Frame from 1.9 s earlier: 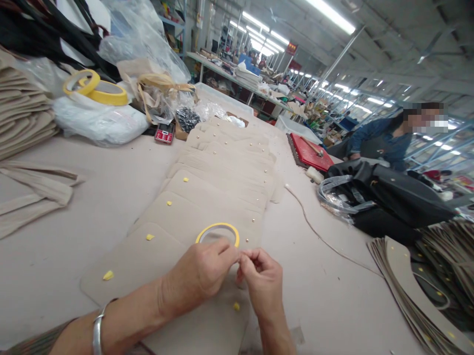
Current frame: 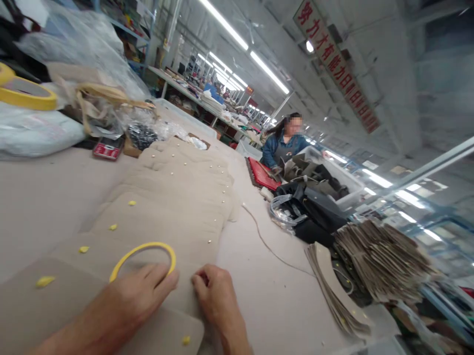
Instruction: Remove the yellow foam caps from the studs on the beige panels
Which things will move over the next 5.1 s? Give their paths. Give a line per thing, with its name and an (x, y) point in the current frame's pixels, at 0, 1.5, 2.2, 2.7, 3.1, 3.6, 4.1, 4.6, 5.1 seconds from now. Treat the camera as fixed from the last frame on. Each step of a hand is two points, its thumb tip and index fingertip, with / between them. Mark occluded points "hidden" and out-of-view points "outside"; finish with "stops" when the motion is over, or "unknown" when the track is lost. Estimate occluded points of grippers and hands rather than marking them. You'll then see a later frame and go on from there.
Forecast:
thin yellow tape roll: (143, 268) (160, 262) (160, 263) (158, 266) (150, 277) (162, 277) (161, 273) (165, 262) (165, 262)
small yellow tape piece: hidden (206, 274) hidden hidden hidden (170, 338) stops
left hand: (163, 284)/(173, 288) (170, 279)/(173, 283) (170, 281)/(173, 287) (168, 282)/(173, 289) (159, 292)/(168, 299) (173, 301)/(192, 274) (168, 291)/(179, 297) (173, 279)/(176, 285) (176, 287)/(174, 291)
right hand: (198, 280)/(191, 285) (210, 269)/(209, 278) (208, 271)/(211, 268) (205, 269)/(203, 276) (200, 304)/(196, 313) (187, 298)/(176, 298) (194, 291)/(186, 296) (213, 265)/(211, 274) (205, 265)/(204, 275)

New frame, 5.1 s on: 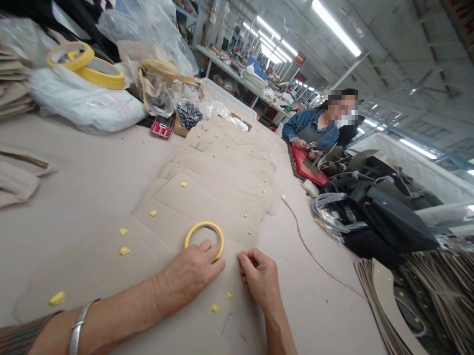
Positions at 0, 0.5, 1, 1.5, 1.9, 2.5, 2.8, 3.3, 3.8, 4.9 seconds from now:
thin yellow tape roll: (204, 242) (204, 243) (200, 250) (202, 249) (205, 260) (217, 251) (207, 236) (204, 235) (201, 240) (211, 252)
left hand: (213, 268)/(212, 271) (213, 269)/(212, 273) (206, 269)/(211, 273) (210, 270)/(215, 276) (220, 284)/(235, 263) (230, 272)/(226, 283) (217, 253)/(217, 258) (212, 256)/(213, 260) (210, 257)/(212, 262) (223, 274)/(223, 278)
right hand: (241, 254)/(240, 263) (239, 255)/(238, 260) (241, 256)/(236, 260) (236, 276)/(231, 284) (231, 286)/(221, 281) (240, 268)/(234, 274) (247, 257)/(243, 261) (239, 257)/(236, 263) (240, 263)/(236, 267) (236, 279)/(226, 282)

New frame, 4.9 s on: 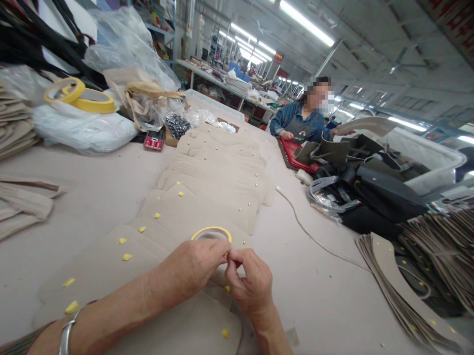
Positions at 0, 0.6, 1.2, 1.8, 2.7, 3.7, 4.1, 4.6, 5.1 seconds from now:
thin yellow tape roll: (212, 242) (213, 230) (208, 231) (192, 239) (206, 237) (202, 214) (195, 224) stops
small yellow tape piece: hidden (249, 241) hidden hidden hidden (228, 275) stops
left hand: (224, 258)/(225, 262) (222, 246)/(223, 252) (214, 249)/(217, 254) (200, 252)/(207, 257) (218, 257)/(223, 259) (211, 230)/(213, 233) (202, 240)/(207, 243) stops
right hand: (236, 260)/(228, 264) (251, 240)/(249, 245) (244, 240)/(244, 241) (243, 240)/(240, 246) (230, 259)/(223, 263) (238, 225)/(237, 230) (234, 234)/(237, 243) (234, 239)/(233, 244) (237, 243)/(234, 248)

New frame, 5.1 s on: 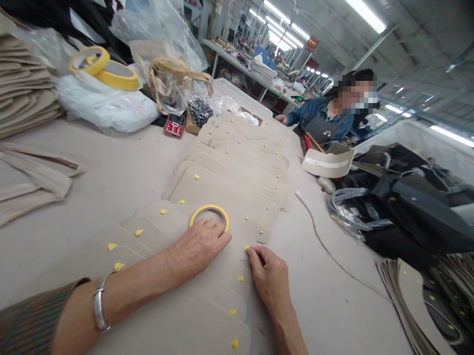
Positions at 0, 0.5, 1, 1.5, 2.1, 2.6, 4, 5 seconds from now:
thin yellow tape roll: (210, 223) (215, 220) (227, 239) (226, 244) (224, 231) (225, 232) (235, 236) (228, 216)
small yellow tape piece: (247, 248) hidden hidden hidden (254, 265) stops
left hand: (216, 239)/(220, 246) (218, 238)/(222, 245) (241, 258)/(257, 240) (238, 256)/(236, 265) (232, 255)/(231, 257) (232, 258)/(233, 260) (249, 254)/(264, 239) (237, 235)/(236, 238)
right hand: (252, 251)/(247, 255) (249, 264)/(249, 276) (256, 262)/(253, 249) (253, 263)/(243, 262) (254, 238)/(251, 242) (250, 236)/(247, 243) (258, 255)/(252, 247) (266, 237)/(263, 240)

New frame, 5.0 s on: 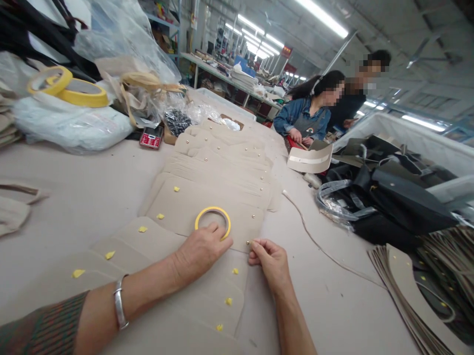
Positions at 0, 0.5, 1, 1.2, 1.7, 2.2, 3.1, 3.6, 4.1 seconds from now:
thin yellow tape roll: (213, 225) (213, 227) (213, 224) (208, 231) (206, 231) (204, 231) (217, 232) stops
small yellow tape piece: (250, 244) (249, 242) (248, 241) (245, 246) hidden hidden hidden hidden (238, 272)

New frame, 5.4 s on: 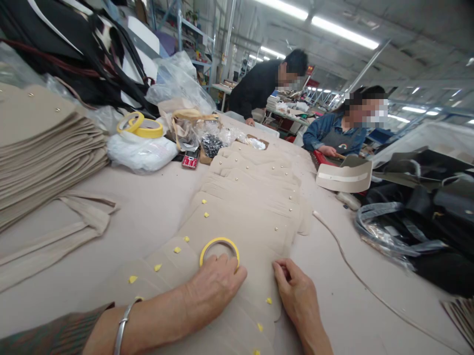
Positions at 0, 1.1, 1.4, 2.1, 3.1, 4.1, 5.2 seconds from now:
thin yellow tape roll: (220, 257) (243, 259) (242, 254) (234, 246) (239, 244) (244, 252) (241, 251)
left hand: (225, 279)/(234, 283) (256, 282)/(263, 282) (258, 279)/(257, 289) (243, 263)/(248, 266) (251, 262)/(252, 268) (259, 265)/(257, 271) (249, 273)/(250, 278)
right hand: (277, 266)/(274, 270) (268, 285)/(259, 290) (268, 272)/(265, 280) (268, 261)/(265, 268) (265, 267)/(263, 274) (273, 273)/(263, 272) (268, 244)/(266, 245)

